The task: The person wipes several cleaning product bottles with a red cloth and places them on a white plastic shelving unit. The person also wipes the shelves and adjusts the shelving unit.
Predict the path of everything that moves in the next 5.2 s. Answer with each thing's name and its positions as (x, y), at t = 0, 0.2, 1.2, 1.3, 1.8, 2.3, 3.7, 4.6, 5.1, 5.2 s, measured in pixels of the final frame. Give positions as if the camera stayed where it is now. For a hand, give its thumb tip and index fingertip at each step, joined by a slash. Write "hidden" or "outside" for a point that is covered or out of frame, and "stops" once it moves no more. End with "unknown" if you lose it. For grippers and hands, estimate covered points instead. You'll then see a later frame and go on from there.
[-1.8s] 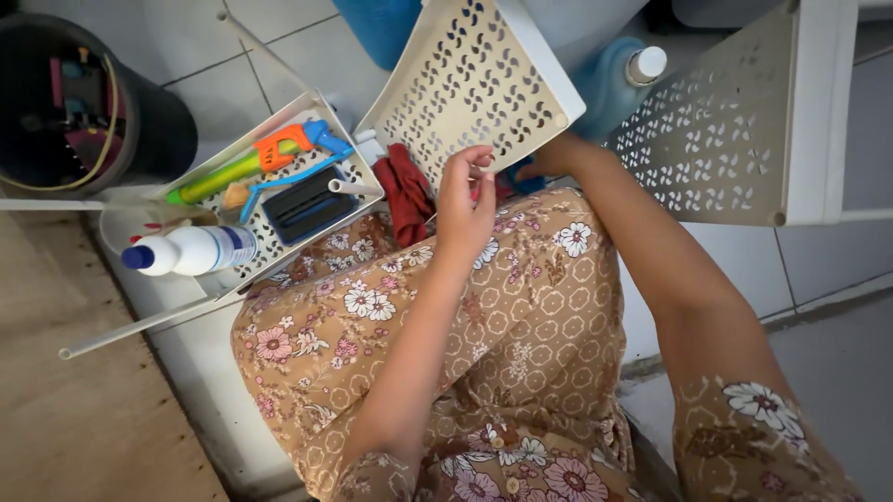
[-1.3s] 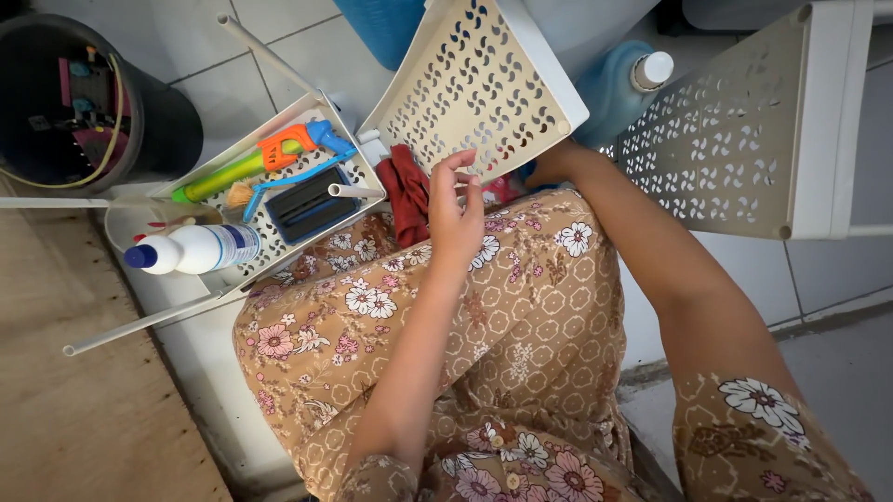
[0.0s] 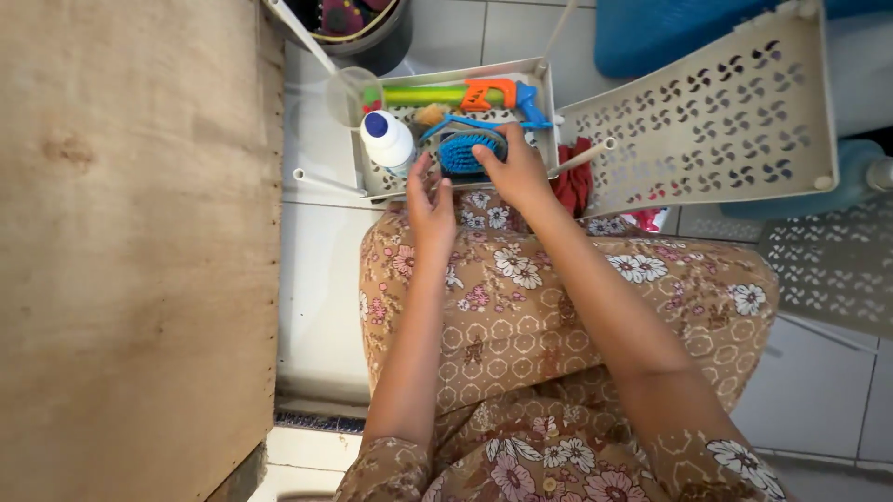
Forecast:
round blue scrub brush: (469, 151) (447, 160) (446, 146) stops
small pink packet: (646, 219) (646, 219) (646, 219) (646, 219) (646, 219) (646, 219) (659, 231) (488, 114) (486, 115) (504, 102)
left hand: (448, 181)/(425, 155) (432, 189)/(417, 167) (444, 183)/(434, 154) (461, 176)/(458, 151) (681, 240)/(712, 223) (677, 215)/(702, 190) (631, 244)/(625, 215) (453, 179)/(443, 157) (462, 179)/(454, 159) (464, 176)/(455, 161)
right hand: (475, 149)/(496, 130) (455, 167)/(475, 144) (464, 150)/(453, 136) (502, 163)/(495, 147) (747, 231)/(741, 227) (659, 192)/(658, 157) (705, 247)/(733, 194) (514, 117)/(503, 105) (504, 120)/(497, 100) (491, 131)/(490, 120)

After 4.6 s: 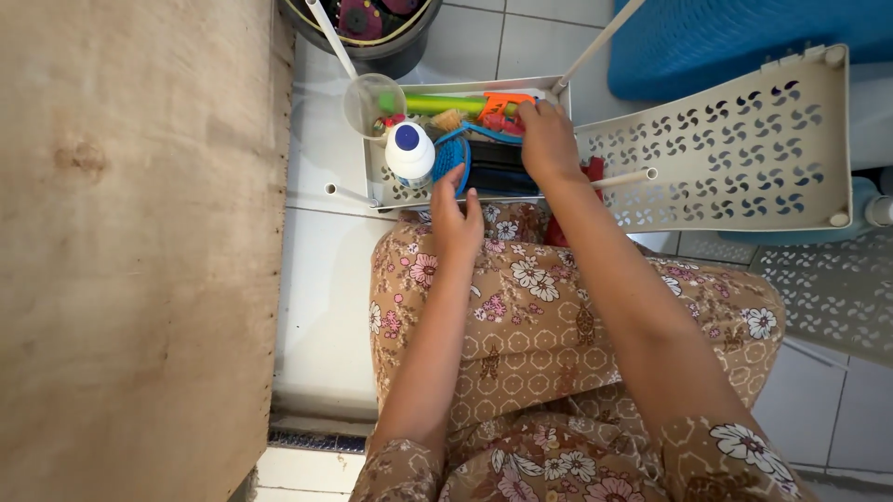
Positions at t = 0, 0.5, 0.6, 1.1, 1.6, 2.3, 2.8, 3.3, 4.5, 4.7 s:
small pink packet: (500, 123) (499, 123) (519, 112) (519, 112) (519, 112) (519, 112) (519, 112) hidden hidden hidden
white perforated shelf tray with four poles: (830, 293) (830, 293) (830, 293) (830, 293) (878, 269) outside (837, 254) (620, 72) (475, 60) (473, 64)
left hand: (471, 189)/(461, 166) (478, 188)/(470, 168) (481, 186)/(472, 170) (582, 222)/(587, 214) (789, 330)/(821, 307) (859, 360)/(877, 305) (816, 295)/(808, 222) (436, 155)/(445, 90) (491, 153)/(425, 132) (487, 152)/(425, 132)
right hand: (532, 128)/(520, 116) (522, 131)/(517, 111) (512, 142)/(512, 131) (799, 258)/(807, 260) outside outside outside outside outside outside

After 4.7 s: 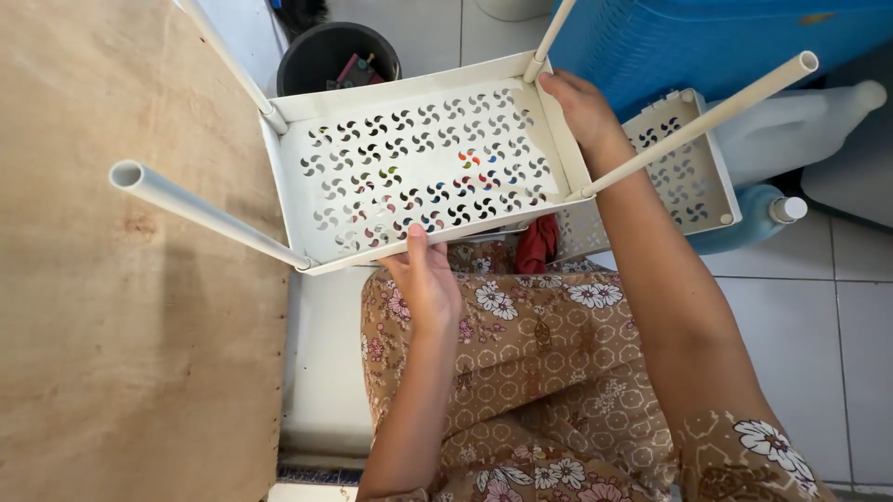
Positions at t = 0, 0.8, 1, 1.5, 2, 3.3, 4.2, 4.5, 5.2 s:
white perforated shelf tray with four poles: (419, 165) (421, 161) (419, 157) (422, 159) (422, 162) (421, 169) (417, 173) (419, 172) (355, 219)
left hand: (415, 228)/(372, 220) (410, 226)/(375, 216) (407, 225)/(373, 215) (410, 226)/(373, 217) (406, 226)/(375, 221) (393, 226)/(369, 217) (392, 227)/(362, 217) (398, 231)/(361, 219) (361, 282)/(349, 268)
right hand: (546, 77)/(531, 80) (541, 68)/(528, 68) (543, 69)/(528, 72) (544, 70)/(526, 64) (541, 69)/(522, 65) (562, 216)/(572, 186) (580, 209)/(567, 185) (564, 204)/(569, 180) (328, 297)/(313, 264)

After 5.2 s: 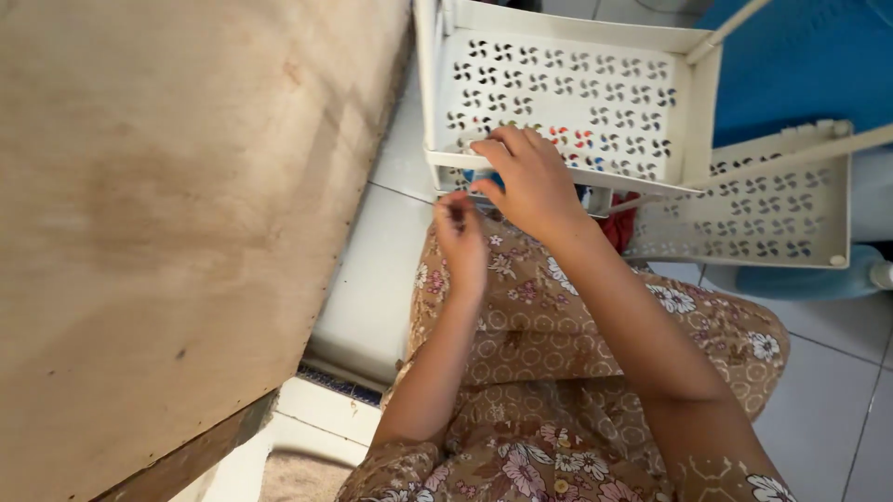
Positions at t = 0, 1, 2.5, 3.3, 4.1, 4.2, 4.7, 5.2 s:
white perforated shelf tray with four poles: (565, 105) (521, 100) (543, 80) (568, 63) (557, 68) (573, 76) (623, 92) (624, 108)
left hand: (475, 199)/(464, 184) (431, 154)/(429, 143) (447, 71)/(444, 48) (473, 31)/(477, 10) (477, 148)/(462, 86) (476, 150)/(464, 93) (481, 176)/(450, 149) (679, 208)/(701, 165)
right hand: (475, 186)/(478, 149) (460, 151)/(463, 145) (517, 16)/outside outside (508, 164)/(503, 137) (506, 166)/(501, 148) (563, 168)/(566, 143) (724, 169)/(734, 160)

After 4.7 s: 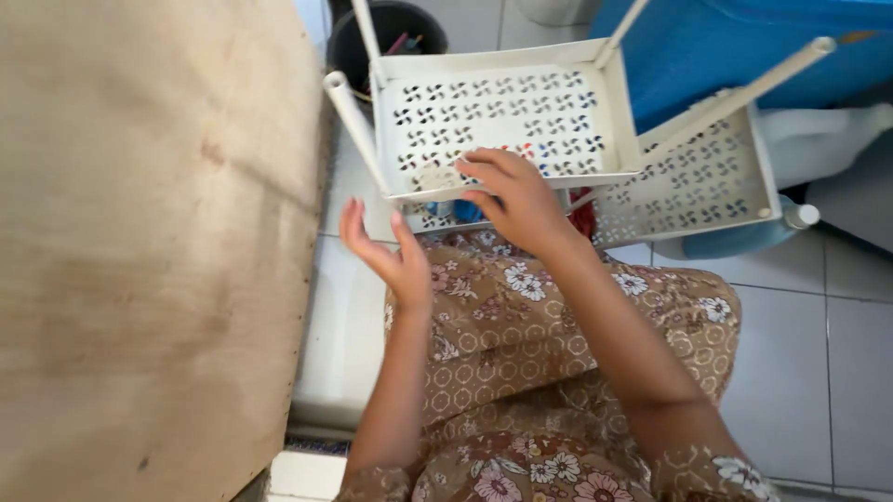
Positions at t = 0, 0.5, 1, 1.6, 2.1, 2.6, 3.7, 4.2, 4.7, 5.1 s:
white perforated shelf tray with four poles: (500, 123) (497, 133) (497, 133) (457, 145) (454, 142) (454, 139) (478, 145) stops
light blue bottle with white cap: (746, 234) (746, 234) (746, 234) (746, 234) (746, 234) (746, 234) (746, 234) (746, 234) (755, 226) (762, 225)
left hand: (406, 217)/(369, 200) (591, 206)/(597, 165) (583, 207)/(589, 178) (614, 77)/(598, 36) (602, 72)/(609, 61) (611, 79)/(613, 65) (560, 173)/(549, 146) (566, 174)/(569, 163) (674, 265)/(689, 251) (653, 259)/(666, 248)
right hand: (476, 195)/(472, 173) (621, 162)/(627, 153) (615, 178)/(622, 166) (582, 121)/(586, 95) (565, 116)/(564, 105) (565, 115)/(563, 104) (587, 148)/(581, 133) (669, 164)/(672, 146) (748, 231)/(790, 235) (729, 229)/(780, 235)

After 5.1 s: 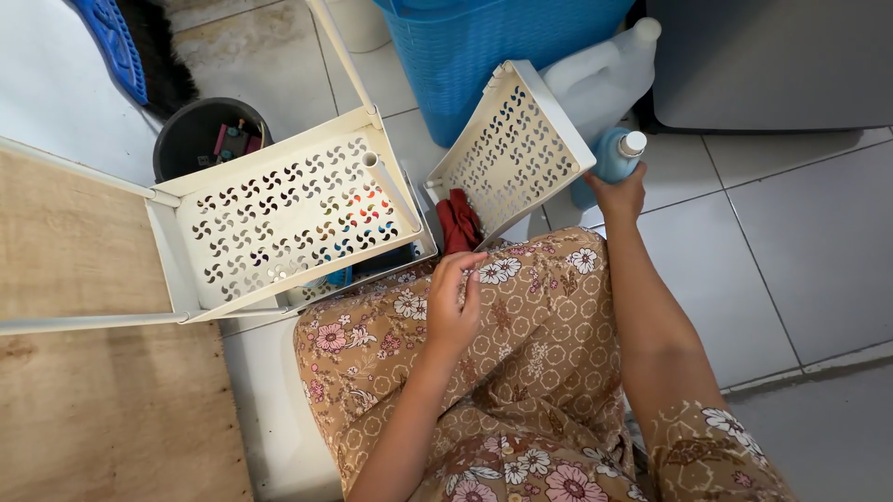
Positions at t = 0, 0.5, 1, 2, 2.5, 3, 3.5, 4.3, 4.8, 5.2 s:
light blue bottle with white cap: (611, 160) (662, 161) (516, 298) (366, 357) (406, 350) (402, 401) (441, 414) (435, 399) (432, 391) (423, 389)
red cloth: (458, 220) (458, 220) (458, 220) (450, 233) (431, 332) (433, 356) (458, 340) (397, 413) (457, 325) (389, 348)
left hand: (476, 272)/(482, 255) (476, 277)/(485, 260) (478, 338)/(447, 271) (377, 389)/(347, 354) (427, 391)/(404, 366) (452, 416)/(420, 395) (459, 458)/(426, 425) (447, 431)/(427, 407) (450, 450)/(429, 401) (443, 428)/(416, 388)
right hand: (584, 177)/(630, 162) (641, 171)/(711, 156) (540, 322)/(532, 243) (452, 232)/(448, 225) (466, 361)/(451, 305) (427, 330)/(434, 336) (428, 307)/(412, 296) (422, 489)/(402, 436) (557, 355)/(440, 292) (453, 370)/(397, 337)

